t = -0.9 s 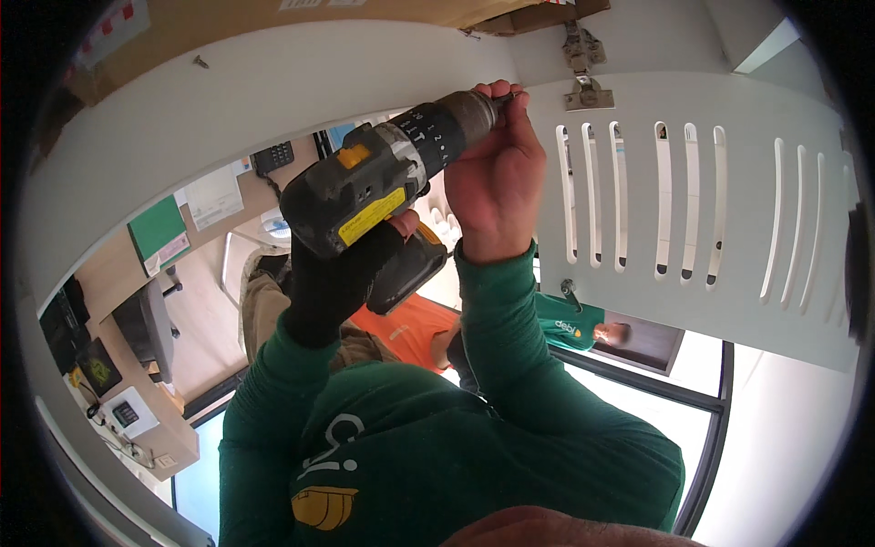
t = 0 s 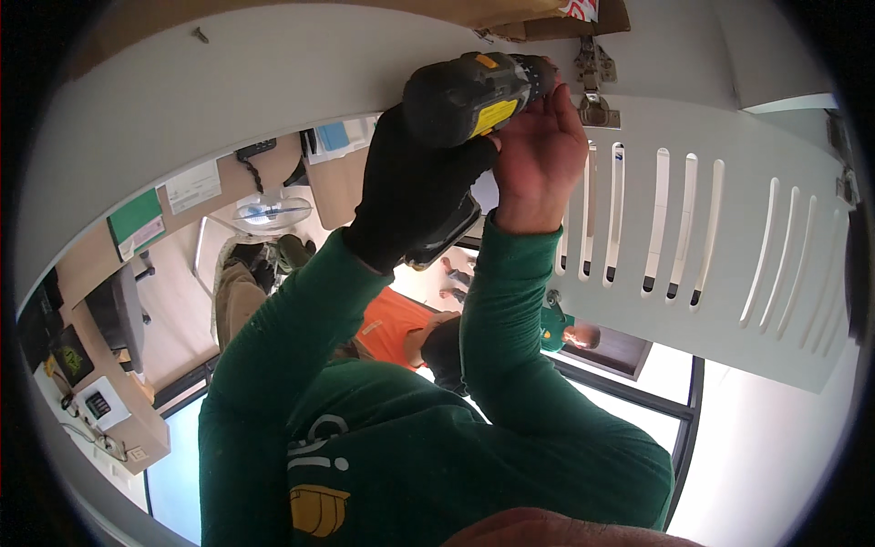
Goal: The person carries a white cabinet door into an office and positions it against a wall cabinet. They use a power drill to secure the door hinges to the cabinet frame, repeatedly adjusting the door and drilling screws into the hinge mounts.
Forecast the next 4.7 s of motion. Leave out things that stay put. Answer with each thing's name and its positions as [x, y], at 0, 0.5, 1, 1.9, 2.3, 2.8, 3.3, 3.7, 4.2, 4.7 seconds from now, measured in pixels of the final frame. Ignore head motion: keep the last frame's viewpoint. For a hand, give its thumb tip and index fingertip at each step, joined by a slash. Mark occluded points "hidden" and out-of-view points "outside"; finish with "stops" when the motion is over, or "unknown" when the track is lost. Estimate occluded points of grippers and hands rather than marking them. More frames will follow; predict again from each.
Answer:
black and yellow cordless drill: [468, 109] [514, 78] [516, 79] [488, 65] [495, 65] [485, 67] [477, 69] [450, 60] [329, 218] [214, 234]
left hand: [491, 151]/[487, 107] [527, 126]/[537, 89] [527, 121]/[538, 86] [505, 129]/[510, 102] [518, 97]/[513, 93] [506, 123]/[502, 106] [488, 119]/[495, 109] [467, 70]/[474, 77] [328, 252]/[333, 198] [212, 262]/[212, 250]
right hand: [566, 88]/[551, 64] [583, 91]/[572, 64] [593, 99]/[584, 71] [570, 149]/[556, 117] [582, 165]/[575, 133] [585, 183]/[579, 148] [592, 207]/[585, 168] [592, 233]/[590, 190] [583, 180]/[610, 150] [412, 117]/[460, 76]

